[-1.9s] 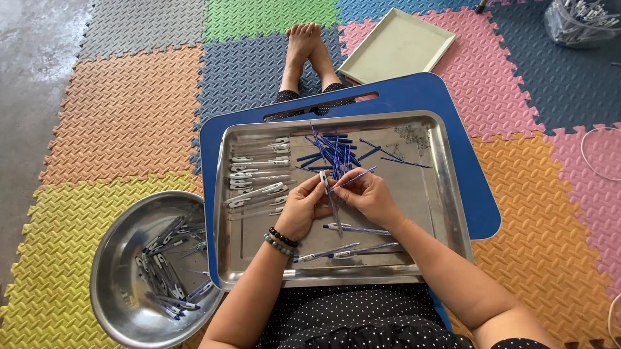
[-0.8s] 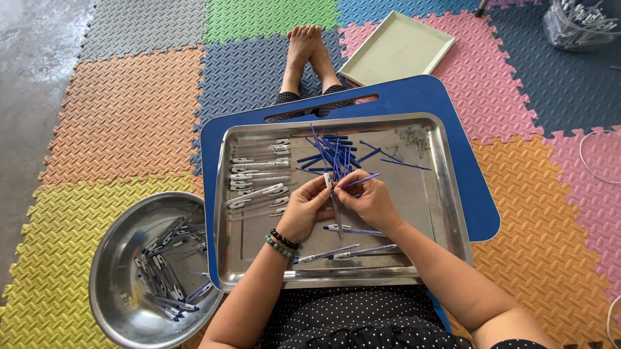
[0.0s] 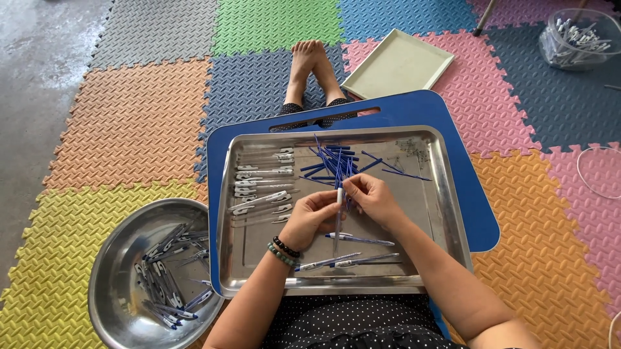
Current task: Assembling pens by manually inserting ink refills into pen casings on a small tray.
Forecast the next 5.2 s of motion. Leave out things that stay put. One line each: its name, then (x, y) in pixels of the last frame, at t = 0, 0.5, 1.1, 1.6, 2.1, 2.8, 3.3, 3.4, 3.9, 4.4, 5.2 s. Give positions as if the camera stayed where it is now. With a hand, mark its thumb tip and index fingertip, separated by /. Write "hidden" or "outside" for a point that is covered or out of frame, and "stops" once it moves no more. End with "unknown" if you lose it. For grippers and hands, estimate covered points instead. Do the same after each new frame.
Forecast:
clear pen with white clip: (339, 219) (339, 229) (331, 226) (326, 224) (327, 227) (308, 182) hidden hidden hidden hidden hidden
clear pen with white clip: (359, 239) (359, 239) (359, 239) (359, 239) (359, 239) (359, 239) (359, 239) (359, 239) (360, 237) (329, 208) (334, 216)
thin blue ink refill: hidden hidden hidden (341, 198) (351, 187) (428, 140) (438, 141) (438, 140) (457, 138) (369, 175) (357, 193)
short blue plastic tube: (341, 182) (354, 188) hidden hidden hidden hidden hidden hidden hidden hidden hidden
left hand: (337, 204)/(338, 191) (343, 217)/(347, 205) (330, 202)/(338, 192) (329, 202)/(337, 198) (328, 203)/(337, 199) (313, 191)/(314, 173) (274, 189)/(279, 176) (295, 189)/(301, 177) (342, 242)/(342, 230) (320, 187)/(326, 180) (326, 194)/(330, 185)
right hand: (344, 180)/(342, 185) (364, 167)/(355, 171) (349, 182)/(339, 193) (348, 185)/(345, 193) (354, 185)/(345, 187) (427, 137)/(425, 136) (437, 139)/(435, 139) (438, 139)/(436, 139) (457, 136)/(452, 134) (350, 185)/(354, 181) (337, 202)/(340, 197)

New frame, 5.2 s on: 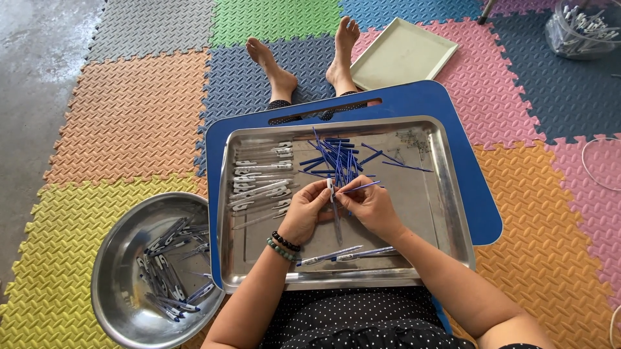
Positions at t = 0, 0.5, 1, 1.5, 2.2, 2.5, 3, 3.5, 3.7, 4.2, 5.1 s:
clear pen with white clip: (335, 211) (335, 212) (339, 217) (341, 230) (336, 222) (329, 225) (267, 170) (261, 174) stops
clear pen with white clip: (329, 255) (329, 255) (329, 255) (329, 255) (329, 255) (329, 255) (329, 255) (329, 255) (329, 255) (331, 257) (330, 189)
thin blue ink refill: hidden hidden hidden hidden hidden (363, 170) (439, 140) (442, 143) (447, 142) (431, 145) (380, 167)
short blue plastic tube: hidden hidden (341, 180) (366, 177) hidden hidden hidden hidden hidden hidden hidden
left hand: (327, 189)/(331, 180) (327, 189)/(332, 181) (335, 195)/(343, 187) (343, 211)/(352, 204) (336, 202)/(341, 185) (335, 201)/(341, 196) (261, 171)/(238, 158) (309, 191)/(294, 170) (334, 214)/(326, 194) (319, 267)/(321, 253) (321, 179)/(327, 177)
right hand: (338, 198)/(341, 193) (336, 197)/(340, 181) (346, 179)/(342, 185) (380, 155)/(371, 157) (346, 187)/(345, 189) (362, 172)/(358, 174) (431, 139)/(435, 144) (436, 140)/(439, 145) (431, 141)/(435, 145) (417, 149)/(420, 150) (373, 169)/(371, 169)

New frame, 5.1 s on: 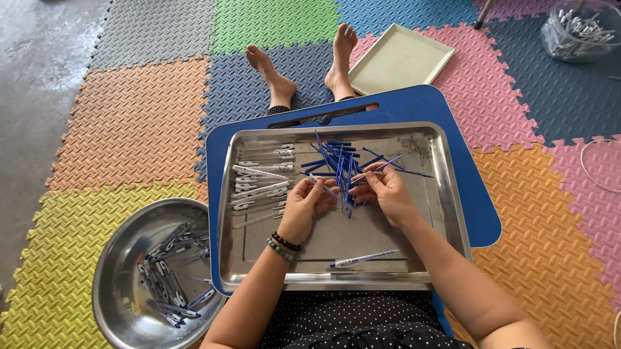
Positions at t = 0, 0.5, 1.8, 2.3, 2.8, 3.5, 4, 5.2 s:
clear pen with white clip: (328, 190) (332, 208) (336, 209) (330, 206) (344, 221) (338, 228) (337, 230) (315, 194)
thin blue ink refill: (376, 168) (371, 177) (352, 206) hidden hidden hidden hidden hidden
left hand: (319, 180)/(324, 178) (333, 206)/(328, 182) (337, 203)/(330, 182) (331, 200)/(328, 186) (348, 222)/(350, 206) (343, 220)/(346, 196) (339, 212)/(342, 205) (320, 197)/(328, 184)
right hand: (370, 170)/(368, 170) (359, 182)/(362, 177) (338, 203)/(336, 200) (353, 196)/(361, 165) (353, 184)/(353, 194) (362, 177)/(361, 179) (346, 193)/(344, 204) (348, 198)/(345, 205)

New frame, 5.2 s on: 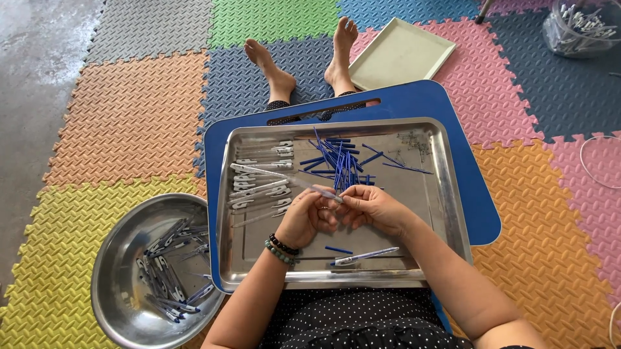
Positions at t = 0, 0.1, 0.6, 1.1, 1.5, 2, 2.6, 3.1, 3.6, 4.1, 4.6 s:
clear pen with white clip: (315, 189) (319, 184) (314, 185) (310, 185) (271, 170) (262, 207) (265, 209) hidden hidden hidden hidden
clear pen with white clip: (365, 256) (365, 256) (365, 256) (365, 256) (365, 256) (365, 256) (366, 252) (306, 215) (307, 191) (320, 200) (328, 204)
thin blue ink refill: hidden hidden hidden hidden (379, 173) (434, 143) (390, 148) (326, 225) hidden hidden hidden
thin blue ink refill: hidden hidden hidden hidden hidden hidden hidden hidden hidden (313, 145) (348, 164)
short blue plastic tube: (339, 250) (339, 250) (339, 250) (339, 250) (339, 250) (339, 250) (339, 250) (340, 235) (344, 205) stops
left hand: (320, 192)/(329, 179) (318, 191)/(327, 177) (320, 187)/(323, 183) (308, 181)/(311, 177) (278, 171)/(262, 156) (270, 201)/(272, 189) (337, 258)/(334, 252) (294, 200)/(298, 192) (299, 174)/(296, 158) (318, 193)/(304, 168) (330, 203)/(323, 178)
right hand: (349, 193)/(346, 200) (348, 193)/(345, 200) (350, 189)/(334, 195) (343, 208)/(334, 200) (383, 170)/(374, 165) (436, 150)/(428, 145) (383, 166)/(382, 166) (341, 230)/(339, 226) (343, 177)/(343, 175) (320, 154)/(325, 155) (341, 168)/(339, 171)

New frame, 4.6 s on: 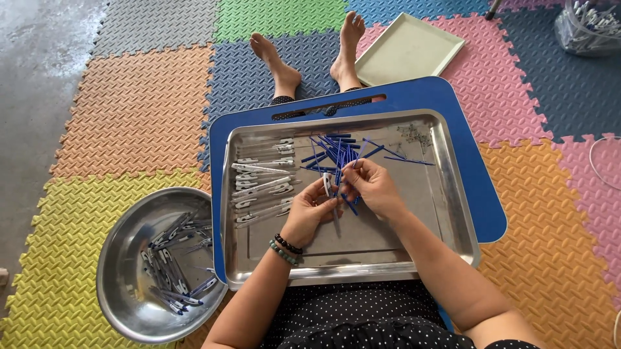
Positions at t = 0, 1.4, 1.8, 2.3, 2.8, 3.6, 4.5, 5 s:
clear pen with white clip: (332, 203) (330, 201) (340, 211) (340, 222) (339, 212) (269, 151) hidden hidden
thin blue ink refill: (353, 163) (340, 183) hidden hidden hidden hidden hidden hidden
short blue plastic tube: hidden hidden (344, 179) (389, 154) hidden hidden hidden hidden
left hand: (334, 202)/(327, 177) (334, 198)/(327, 178) (343, 212)/(341, 192) (346, 222)/(348, 200) (342, 216)/(341, 195) (276, 156)/(286, 147) (207, 137)/(200, 122) (160, 266)/(145, 275)
right hand: (346, 167)/(344, 170) (346, 184)/(354, 154) (344, 176)/(345, 182) (405, 143)/(393, 142) (344, 179)/(344, 182) (430, 128)/(433, 133) (438, 126)/(439, 128) unknown

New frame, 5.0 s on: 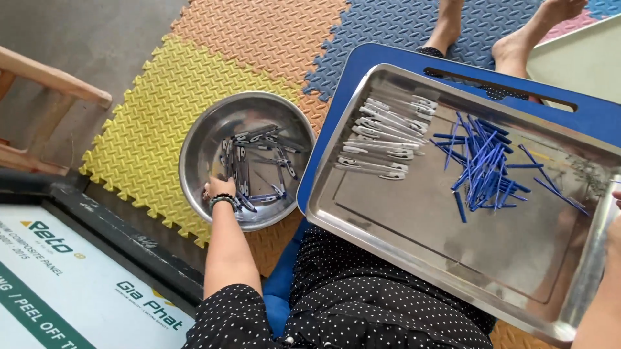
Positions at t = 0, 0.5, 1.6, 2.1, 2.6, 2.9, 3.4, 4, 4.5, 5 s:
bunch of clear pens: (243, 179) (242, 165) (460, 274) (471, 287) (461, 281) (452, 279) stops
clear pen with white clip: hidden hidden hidden hidden hidden (422, 244) (420, 235) (454, 221) (462, 233) (461, 236)
thin blue ink refill: outside (609, 167) outside outside outside (582, 210) (539, 213) (527, 224) (518, 232) (512, 237)
left hand: (231, 176)/(216, 177) (249, 164)/(229, 169) (426, 271)/(455, 258) (444, 299)/(469, 248) (424, 298)/(455, 241) (412, 236)/(423, 229) (396, 233)/(398, 224) (454, 189)/(457, 185) (456, 209)/(461, 195) (457, 208)/(464, 198)

